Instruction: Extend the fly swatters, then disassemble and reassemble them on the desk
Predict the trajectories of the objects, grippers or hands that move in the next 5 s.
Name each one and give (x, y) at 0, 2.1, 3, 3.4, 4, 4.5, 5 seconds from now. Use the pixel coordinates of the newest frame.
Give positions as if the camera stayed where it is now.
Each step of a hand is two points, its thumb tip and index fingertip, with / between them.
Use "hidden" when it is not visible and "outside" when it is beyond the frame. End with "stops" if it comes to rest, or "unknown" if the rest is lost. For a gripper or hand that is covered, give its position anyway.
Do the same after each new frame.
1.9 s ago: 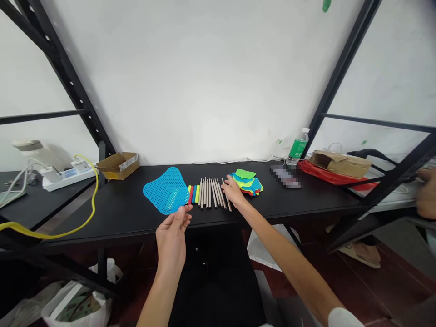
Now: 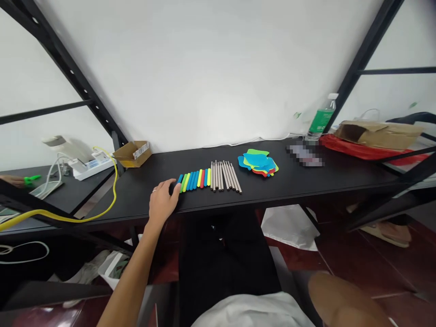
silver telescopic rod: (236, 178) (236, 178) (236, 178) (236, 178) (234, 177) (235, 177) (252, 167)
left hand: (178, 185)/(175, 180) (178, 187)/(176, 183) (178, 188)/(177, 183) (177, 188)/(177, 184) (173, 187)/(172, 191) (171, 188)/(171, 191) (169, 185)/(173, 180)

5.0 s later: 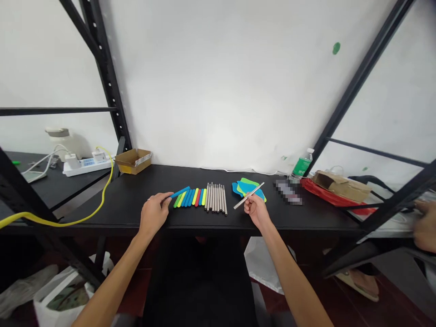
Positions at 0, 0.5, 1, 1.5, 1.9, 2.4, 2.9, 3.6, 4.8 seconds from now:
blue swatter handle: (179, 193) (208, 204) (209, 205) (209, 206) (205, 202) (195, 198) (196, 197) (203, 202) (206, 204)
silver telescopic rod: (249, 195) (235, 197) (236, 200) (236, 200) (232, 198) (223, 200) (223, 200) (230, 202) (231, 203)
left hand: (171, 199)/(174, 194) (198, 205)/(198, 213) (200, 207)/(203, 205) (200, 207)/(203, 206) (195, 201)/(197, 201) (186, 195)/(186, 193) (186, 196)/(185, 194) (194, 202)/(194, 200) (196, 204)/(196, 204)
right hand: (248, 197)/(248, 198) (249, 194)/(240, 196) (246, 196)/(244, 198) (244, 196)/(239, 199) (247, 193)/(241, 195) (237, 202)/(235, 199) (237, 201)/(235, 202) (236, 201)/(235, 204) (235, 204)/(233, 203)

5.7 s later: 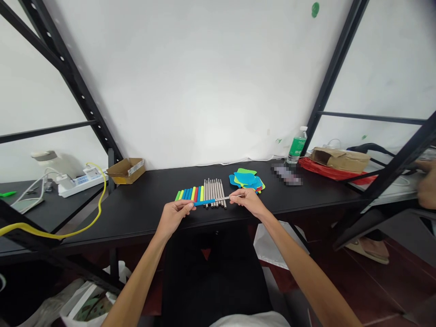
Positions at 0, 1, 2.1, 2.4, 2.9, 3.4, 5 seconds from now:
blue fly swatter head: (245, 178) (245, 178) (244, 180) (243, 181) (243, 181) (243, 179) (251, 195)
blue swatter handle: (204, 203) (201, 204) (191, 201) (191, 203) (191, 204) (191, 204) (190, 200)
silver telescopic rod: (227, 198) (221, 200) (215, 196) (214, 198) (214, 199) (214, 200) (215, 193)
left hand: (194, 204)/(194, 203) (195, 204)/(196, 203) (187, 200)/(190, 199) stops
right hand: (230, 198)/(228, 198) (227, 201)/(225, 200) (238, 177)/(244, 167) (235, 178)/(241, 168) (236, 181)/(241, 174) (237, 179)/(242, 171) (258, 174)/(252, 188)

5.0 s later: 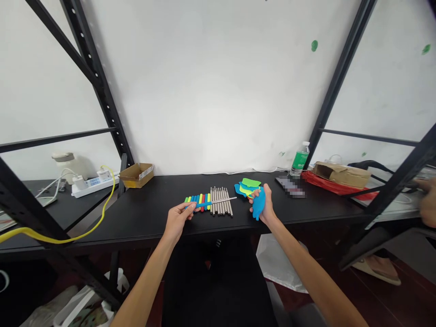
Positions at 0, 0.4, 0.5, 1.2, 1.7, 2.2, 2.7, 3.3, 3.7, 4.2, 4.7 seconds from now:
blue fly swatter head: (258, 203) (257, 203) (257, 202) (246, 199) (244, 202) (244, 202) (244, 201) (246, 198) stops
left hand: (196, 205)/(197, 204) (194, 203)/(196, 203) (194, 203)/(195, 203) (188, 200)/(190, 202) (190, 201)/(190, 202) (190, 201)/(191, 202) (190, 201)/(191, 202) (190, 201)/(191, 202) (191, 203)/(192, 200) (192, 205)/(192, 201) (191, 203)/(190, 210)
right hand: (266, 184)/(259, 197) (263, 187)/(259, 199) (260, 188)/(258, 200) (250, 193)/(251, 196) (247, 197)/(249, 196) (249, 197)/(250, 195) (249, 197)/(251, 195) stops

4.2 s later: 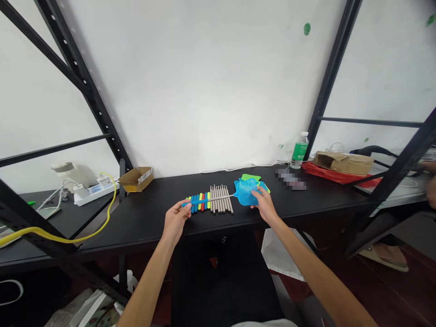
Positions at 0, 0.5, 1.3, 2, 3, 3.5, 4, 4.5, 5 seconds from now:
blue fly swatter head: (247, 192) (246, 193) (246, 193) (245, 193) (231, 169) (230, 172) stops
blue swatter handle: (196, 203) (197, 205) (199, 205) (200, 206) (200, 173) (200, 181) (195, 183) stops
silver telescopic rod: (219, 198) (220, 199) (221, 199) (221, 200) (214, 171) (214, 177) stops
green swatter handle: (187, 202) (187, 202) (187, 202) (187, 202) (187, 202) (187, 202) (187, 202) (184, 204) (178, 195)
silver telescopic rod: (230, 199) (230, 199) (230, 199) (230, 199) (230, 199) (230, 199) (230, 199) (232, 199) (247, 189)
left hand: (191, 205)/(190, 201) (190, 204)/(189, 211) (193, 206)/(192, 205) (195, 208)/(195, 206) (196, 173)/(193, 175) (194, 182)/(193, 183) (185, 209)/(181, 210) (186, 211)/(181, 215) (173, 206)/(171, 209)
right hand: (252, 191)/(252, 190) (250, 191)/(251, 191) (251, 191)/(251, 191) (250, 191)/(249, 190) (254, 186)/(247, 184) (254, 187)/(247, 185) (238, 195)/(238, 195) (232, 199)/(237, 203) (246, 190)/(247, 193)

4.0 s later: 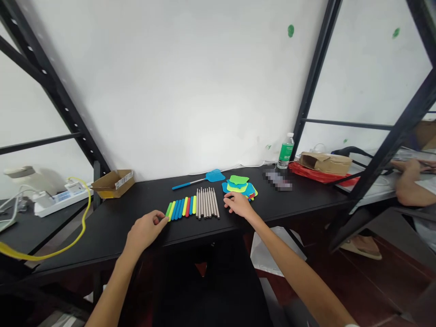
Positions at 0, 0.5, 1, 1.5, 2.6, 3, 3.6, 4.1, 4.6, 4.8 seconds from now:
green swatter handle: (168, 211) (166, 211) (158, 202) (183, 215) (187, 214) (189, 213) (187, 213) (191, 212) stops
silver telescopic rod: (216, 203) (218, 202) (233, 192) (238, 193) (225, 199) stops
left hand: (166, 217)/(162, 218) (167, 219)/(163, 222) (152, 214)/(150, 217) (172, 210)/(170, 225) (181, 219)/(179, 215) (181, 218)/(179, 215) (181, 218)/(179, 215) (181, 216)/(183, 217) stops
right hand: (224, 199)/(224, 198) (218, 203)/(223, 207) (231, 193)/(233, 197) (239, 189)/(233, 193) (232, 192)/(231, 195) stops

